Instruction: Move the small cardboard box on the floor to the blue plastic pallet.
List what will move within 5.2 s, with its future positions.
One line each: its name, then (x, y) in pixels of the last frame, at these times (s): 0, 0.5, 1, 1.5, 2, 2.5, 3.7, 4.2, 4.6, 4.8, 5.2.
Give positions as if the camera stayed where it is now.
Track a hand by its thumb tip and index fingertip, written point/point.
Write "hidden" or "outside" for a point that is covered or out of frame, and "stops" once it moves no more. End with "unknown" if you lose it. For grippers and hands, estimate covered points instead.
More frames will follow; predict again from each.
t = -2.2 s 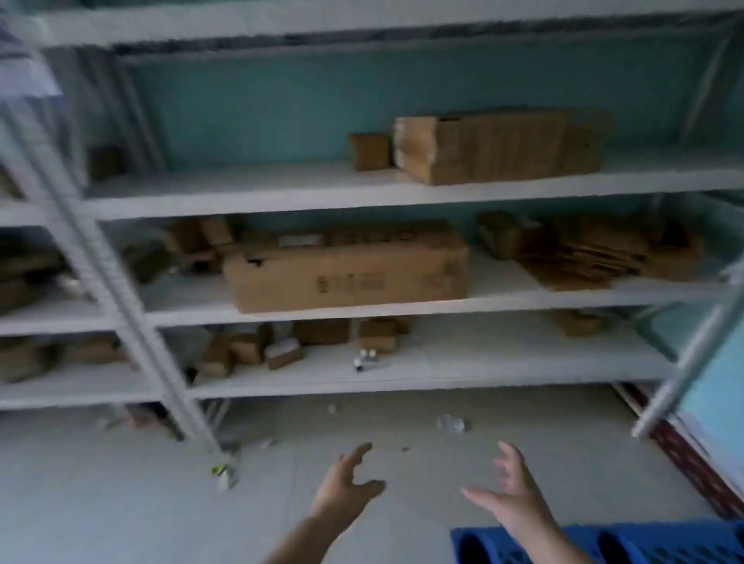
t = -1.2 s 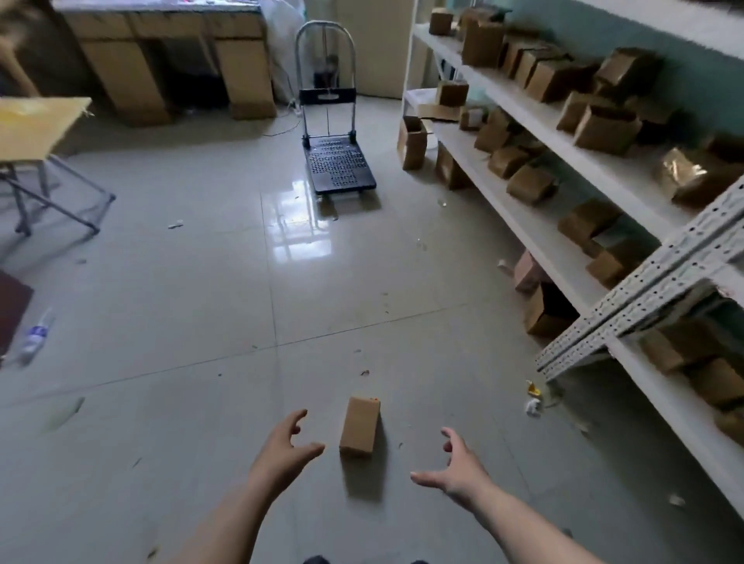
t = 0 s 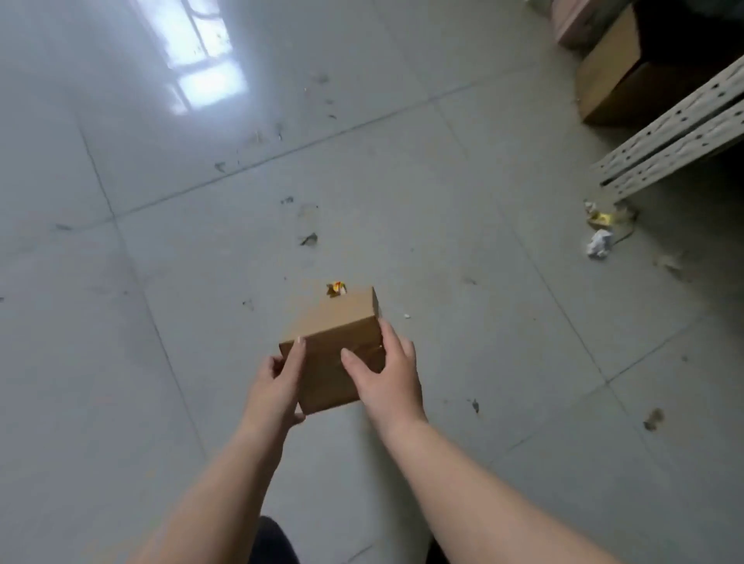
small cardboard box with white and blue label: (334, 351) hidden hidden hidden hidden hidden hidden outside hidden hidden hidden

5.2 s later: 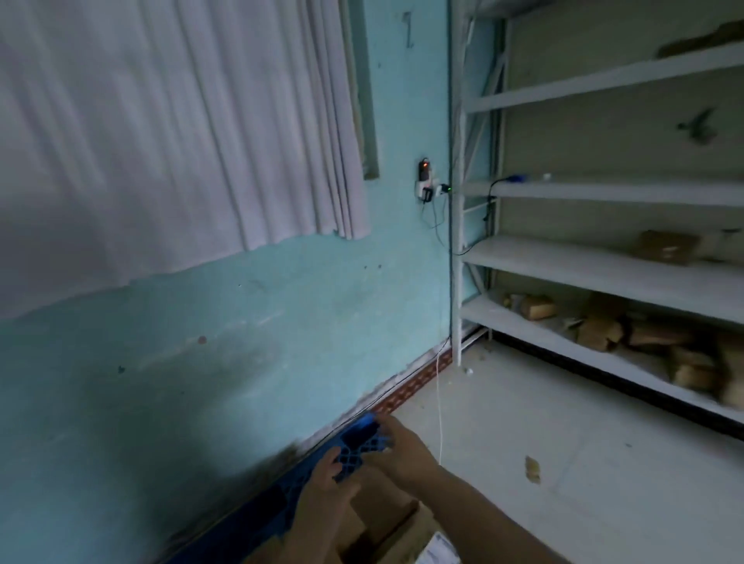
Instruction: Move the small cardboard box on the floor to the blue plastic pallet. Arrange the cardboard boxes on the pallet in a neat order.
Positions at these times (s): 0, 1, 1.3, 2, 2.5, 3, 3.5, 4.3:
left hand: (360, 478)/(345, 445) outside outside outside outside outside outside unknown
right hand: (356, 459)/(366, 413) outside outside/(636, 551) outside outside outside outside outside

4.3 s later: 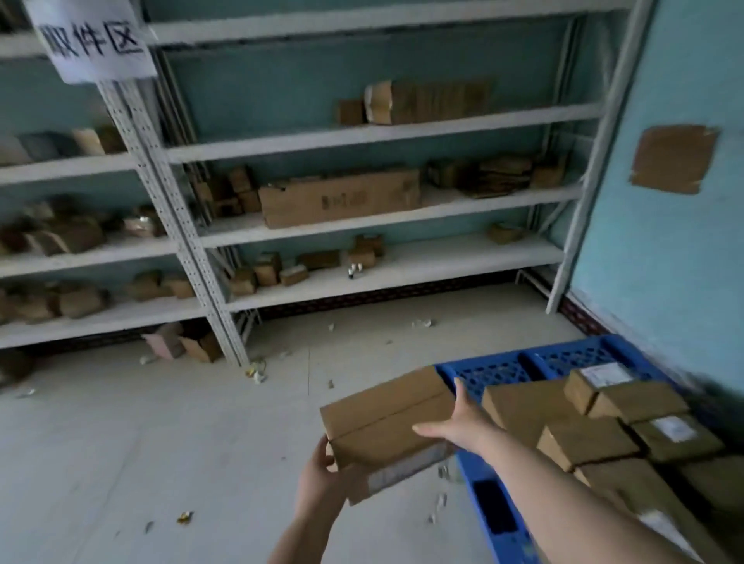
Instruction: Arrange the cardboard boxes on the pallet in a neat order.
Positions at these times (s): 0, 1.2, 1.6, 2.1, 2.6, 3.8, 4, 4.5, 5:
long cardboard box with side label: (391, 433) (615, 251) (561, 269) (557, 359) (556, 407) stops
small cardboard box with creased flap: outside outside outside outside outside outside outside outside (489, 445)
left hand: (366, 475)/(344, 431) (579, 251)/(561, 236) (535, 274)/(528, 263) (546, 363)/(530, 356) (548, 423)/(533, 416) (456, 561)/(435, 542) outside outside (472, 444)/(456, 435)
right hand: (412, 430)/(455, 372) (648, 240)/(679, 233) (587, 266)/(600, 262) (575, 364)/(592, 358) (571, 403)/(591, 393) (481, 537)/(490, 503) outside outside (507, 440)/(521, 438)

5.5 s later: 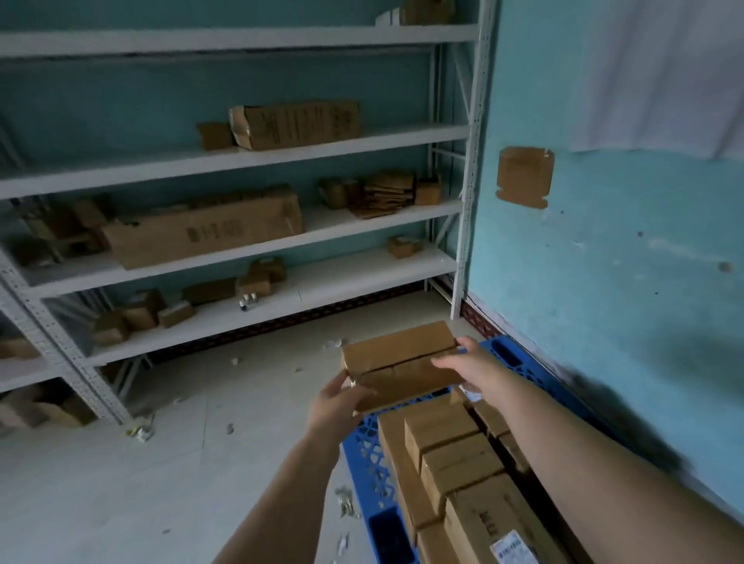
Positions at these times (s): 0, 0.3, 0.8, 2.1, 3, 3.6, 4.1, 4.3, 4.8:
small cardboard box with creased flap: (402, 365) (400, 336) (415, 360) (425, 399) stops
left hand: (372, 390)/(355, 367) (368, 343)/(362, 334) (394, 369)/(396, 359) outside/(319, 558) outside outside outside outside outside
right hand: (429, 359)/(452, 336) (427, 341)/(445, 321) (443, 363)/(448, 351) outside/(376, 534) outside outside outside/(568, 544) outside/(694, 547) outside

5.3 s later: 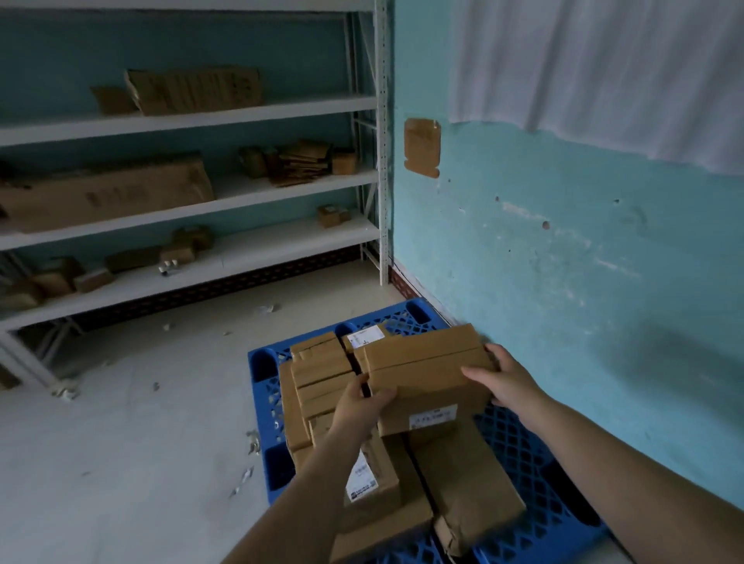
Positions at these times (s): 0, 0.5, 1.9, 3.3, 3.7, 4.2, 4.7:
cardboard box with small barcode label: (428, 378) (479, 366) (443, 445) stops
taped cardboard box with red dot: (325, 397) (325, 397) (325, 397) (325, 397) (329, 398) (341, 396) (341, 396)
left hand: (394, 385)/(371, 372) (458, 376)/(428, 373) (426, 443)/(411, 439) (349, 432)/(318, 438) (322, 402)/(299, 405) (315, 386)/(291, 386) (316, 382)/(302, 384)
right hand: (461, 368)/(475, 345) (500, 358)/(500, 333) (455, 440)/(465, 415) (432, 400)/(452, 386) (397, 374)/(417, 358) (392, 355)/(412, 339) (387, 362)/(407, 341)

